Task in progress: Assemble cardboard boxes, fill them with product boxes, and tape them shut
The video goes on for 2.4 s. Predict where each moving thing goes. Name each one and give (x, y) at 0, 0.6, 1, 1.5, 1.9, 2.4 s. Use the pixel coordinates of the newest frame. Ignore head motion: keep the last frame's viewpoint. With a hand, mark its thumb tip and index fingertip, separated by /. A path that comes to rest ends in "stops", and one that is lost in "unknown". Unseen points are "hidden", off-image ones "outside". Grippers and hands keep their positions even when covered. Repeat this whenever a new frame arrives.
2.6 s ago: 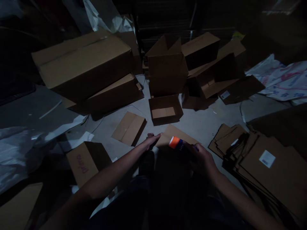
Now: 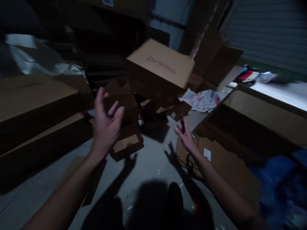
larger cardboard box with red writing: (161, 72) (133, 90) stops
cardboard box with white label: (223, 167) (223, 167) (214, 159) (152, 181) (159, 182) (153, 173)
left hand: (130, 119)/(109, 98) (145, 168)/(145, 157) (149, 171)/(148, 159) (137, 166)/(133, 162) (143, 168)/(136, 166) (136, 164)/(126, 160)
right hand: (179, 134)/(186, 122) (209, 174)/(208, 163) (211, 159)/(206, 153) (157, 179)/(155, 180) (163, 179)/(157, 180) (154, 160)/(159, 165)

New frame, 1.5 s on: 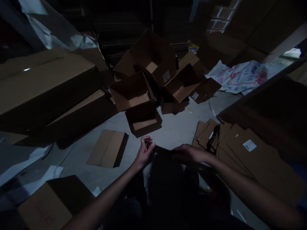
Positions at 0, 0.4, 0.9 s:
cardboard box with white label: (168, 157) (173, 159) (169, 150)
left hand: (154, 142)/(150, 138) (160, 145)/(152, 142) (153, 140)/(143, 135)
right hand: (175, 157)/(172, 157) (181, 158)/(173, 157) (171, 139)/(176, 144)

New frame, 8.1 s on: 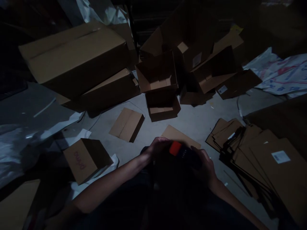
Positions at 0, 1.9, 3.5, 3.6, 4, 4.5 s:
orange and blue tape dispenser: (181, 152) (205, 168) hidden hidden (226, 188) (226, 188)
cardboard box with white label: hidden (175, 146) outside outside (241, 3) (241, 3)
small cardboard box with white label: (283, 176) (283, 176) (283, 176) (283, 176) (283, 176) (284, 164)
right hand: (193, 164)/(191, 148) (220, 182)/(213, 168) outside unknown

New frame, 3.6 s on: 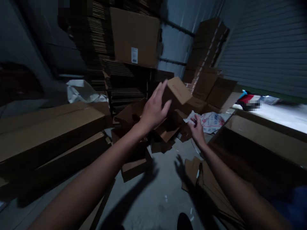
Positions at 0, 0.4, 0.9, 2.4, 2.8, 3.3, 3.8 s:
cardboard box with white label: (176, 93) (169, 103) stops
small cardboard box with white label: (243, 197) (243, 197) (237, 187) (150, 184) (157, 183) (162, 182) (153, 182)
left hand: (168, 102)/(167, 84) (147, 198)/(148, 187) (152, 201)/(153, 194) (155, 206)/(155, 198) (164, 191)/(163, 180) (155, 187)/(157, 180) (158, 197)/(160, 179)

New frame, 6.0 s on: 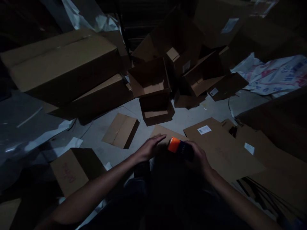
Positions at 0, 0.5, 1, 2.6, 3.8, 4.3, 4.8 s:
orange and blue tape dispenser: (179, 148) (175, 150) (170, 146) (196, 160) hidden hidden hidden
small cardboard box with white label: (166, 139) (165, 137) (161, 139) (166, 143) (163, 143) (210, 121) (226, 101)
small cardboard box with label and red writing: (223, 150) (223, 150) (223, 150) (223, 150) (223, 150) (223, 150) (202, 140)
left hand: (164, 148)/(169, 137) (166, 140)/(169, 146) (148, 131)/(146, 135) (179, 153)/(179, 139) (153, 135)/(153, 133) (238, 117)/(241, 89) (205, 138)/(203, 123)
right hand: (185, 156)/(183, 144) (183, 159)/(179, 143) (180, 156)/(172, 141) (209, 170)/(200, 155) unknown

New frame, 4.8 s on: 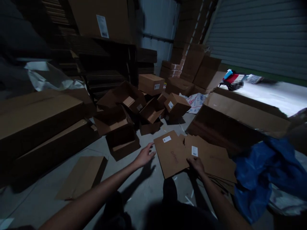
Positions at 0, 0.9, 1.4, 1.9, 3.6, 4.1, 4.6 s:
small cardboard box with label and red writing: (168, 157) (150, 155) (144, 166) (143, 163) (143, 173) (143, 173) (148, 177)
left hand: (157, 152)/(156, 143) (149, 159)/(145, 154) (129, 158)/(126, 148) (136, 171)/(135, 170) (148, 181)/(148, 162) (149, 181)/(148, 162) (146, 182)/(148, 164)

